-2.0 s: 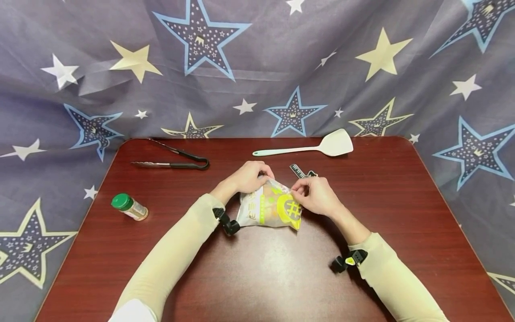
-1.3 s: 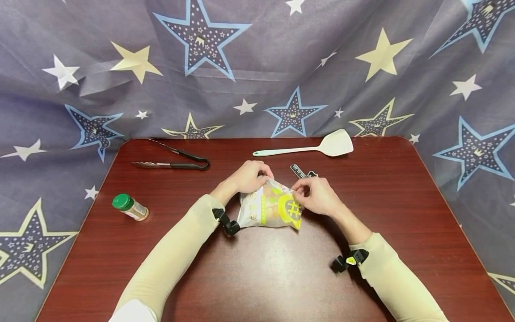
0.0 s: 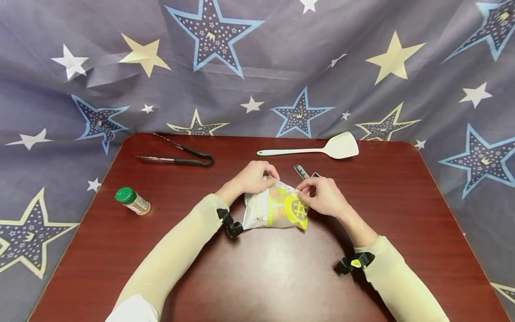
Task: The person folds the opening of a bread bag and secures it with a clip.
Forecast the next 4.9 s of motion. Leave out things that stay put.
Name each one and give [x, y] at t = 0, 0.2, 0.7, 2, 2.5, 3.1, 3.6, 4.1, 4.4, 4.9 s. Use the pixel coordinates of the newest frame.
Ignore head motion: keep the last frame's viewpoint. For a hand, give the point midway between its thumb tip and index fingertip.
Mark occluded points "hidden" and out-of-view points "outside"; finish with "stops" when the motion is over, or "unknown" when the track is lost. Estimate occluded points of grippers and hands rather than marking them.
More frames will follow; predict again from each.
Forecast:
piano-key patterned clip: [303, 174] [303, 174] [312, 185] [327, 202] [322, 205] [314, 202] [312, 200] [310, 199] stops
right hand: [293, 192] [299, 185] [312, 181] [323, 192] [315, 195] [309, 193] [307, 191] [304, 189] stops

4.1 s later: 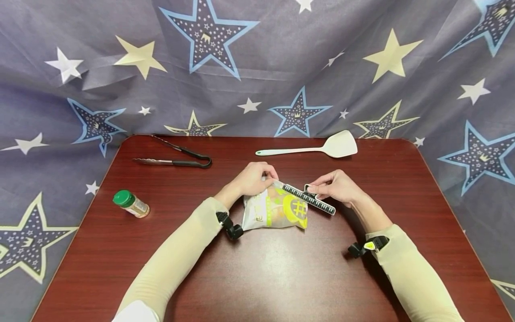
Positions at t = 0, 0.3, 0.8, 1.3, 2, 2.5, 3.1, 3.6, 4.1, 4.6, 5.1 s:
left hand: [271, 180] [271, 180] [270, 179] [258, 177] [246, 187] [250, 190] [255, 198] stops

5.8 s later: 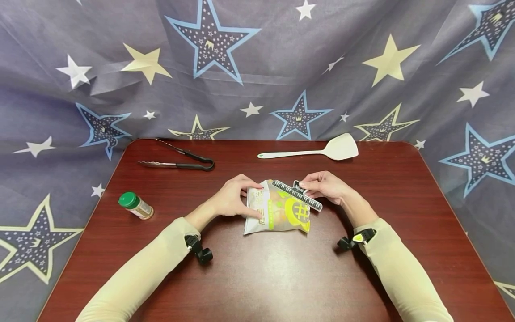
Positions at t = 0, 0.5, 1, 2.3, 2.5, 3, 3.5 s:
piano-key patterned clip: [298, 195] [295, 193] [294, 192] [290, 190] stops
right hand: [295, 186] [292, 185] [291, 184] [287, 181] stops

